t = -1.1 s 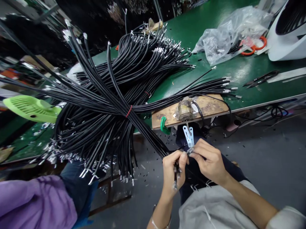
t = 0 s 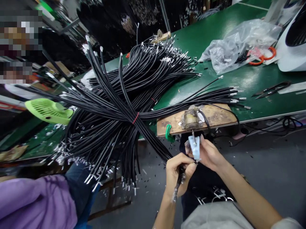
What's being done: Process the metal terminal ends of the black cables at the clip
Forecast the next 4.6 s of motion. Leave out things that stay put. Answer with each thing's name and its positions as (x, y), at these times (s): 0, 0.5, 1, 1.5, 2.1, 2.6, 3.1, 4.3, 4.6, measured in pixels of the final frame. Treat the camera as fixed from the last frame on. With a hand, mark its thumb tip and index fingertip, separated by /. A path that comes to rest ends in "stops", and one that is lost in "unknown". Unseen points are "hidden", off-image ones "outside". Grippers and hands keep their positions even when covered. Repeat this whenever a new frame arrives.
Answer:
left hand: (195, 164)/(195, 168) (195, 173)/(196, 170) (194, 175)/(195, 170) (198, 178)/(197, 179) (192, 171)/(194, 172) (192, 170)/(192, 182) (191, 168)/(190, 174) (200, 175)/(195, 175) (193, 168)/(192, 169)
right hand: (199, 137)/(189, 147) (197, 175)/(194, 170) (199, 174)/(197, 169) (195, 163)/(205, 173) (197, 164)/(195, 165) (194, 168)/(196, 167) (200, 178)/(202, 176) (198, 144)/(201, 154) (196, 137)/(192, 147)

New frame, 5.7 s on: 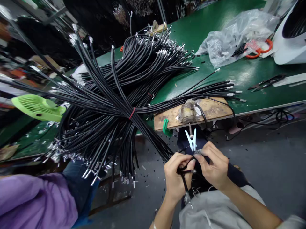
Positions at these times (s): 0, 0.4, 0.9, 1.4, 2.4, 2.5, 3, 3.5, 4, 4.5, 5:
left hand: (192, 162)/(192, 160) (193, 160)/(195, 163) (198, 164)/(198, 167) (194, 162)/(191, 168) (192, 158)/(190, 159) (193, 156)/(192, 158) (195, 161)/(197, 164) (193, 162)/(193, 165) (191, 161)/(193, 169) (191, 160)/(191, 173) (191, 163)/(194, 166)
right hand: (196, 154)/(200, 159) (200, 149)/(196, 154) (202, 141)/(203, 139) (195, 156)/(199, 160) (192, 129)/(185, 137) (193, 129)/(183, 137) (205, 152)/(204, 151) (199, 160)/(197, 163) (196, 154)/(192, 150) (196, 159)/(194, 155) (194, 158)/(195, 158)

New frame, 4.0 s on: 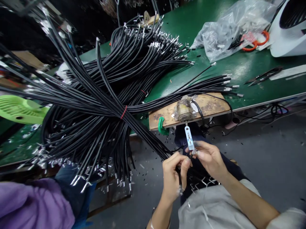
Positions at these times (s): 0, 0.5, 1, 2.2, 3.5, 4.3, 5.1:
left hand: (188, 159)/(190, 167) (188, 158)/(189, 171) (189, 161)/(191, 164) (191, 160)/(191, 162) (193, 162)/(192, 169) (188, 155)/(191, 167) (182, 153)/(186, 163)
right hand: (193, 153)/(189, 149) (193, 158)/(191, 154) (191, 156)/(193, 156) (207, 139)/(206, 141) (200, 140)/(203, 145) (194, 149)/(192, 152) (191, 175)/(190, 175)

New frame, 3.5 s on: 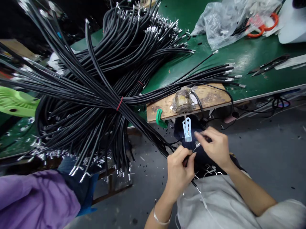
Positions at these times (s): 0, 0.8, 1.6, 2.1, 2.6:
left hand: (192, 154)/(191, 161) (187, 147)/(189, 159) (181, 146)/(185, 155) (190, 150)/(190, 155) (192, 160)/(188, 173)
right hand: (200, 132)/(202, 138) (193, 141)/(190, 145) (190, 166)/(188, 166) (194, 146)/(196, 149) (194, 167)/(195, 172)

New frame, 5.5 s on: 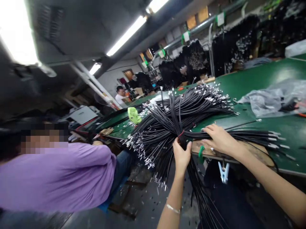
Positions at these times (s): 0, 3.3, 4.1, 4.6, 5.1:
black cable bundle with red band: (181, 135) (175, 126) (175, 129) (175, 132) (177, 133)
left hand: (188, 142)/(180, 137) (231, 216)/(223, 201) unknown
right hand: (205, 140)/(203, 134) (203, 149)/(203, 136) (207, 136)/(211, 133) (218, 144)/(220, 143) (221, 195)/(222, 196)

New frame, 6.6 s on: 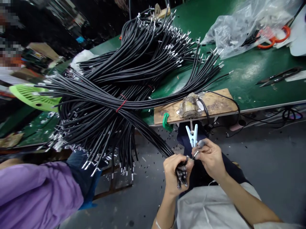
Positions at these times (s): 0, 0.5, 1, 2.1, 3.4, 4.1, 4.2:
left hand: (191, 161)/(188, 168) (191, 158)/(191, 163) (196, 160)/(195, 160) (193, 160)/(198, 159) (190, 157)/(191, 163) (196, 161)/(197, 163) (196, 161)/(196, 162)
right hand: (193, 155)/(199, 148) (199, 155)/(198, 149) (196, 150)/(203, 157) (206, 144)/(205, 145) (194, 153)/(202, 148) (201, 155)/(202, 163) (200, 154)/(203, 164)

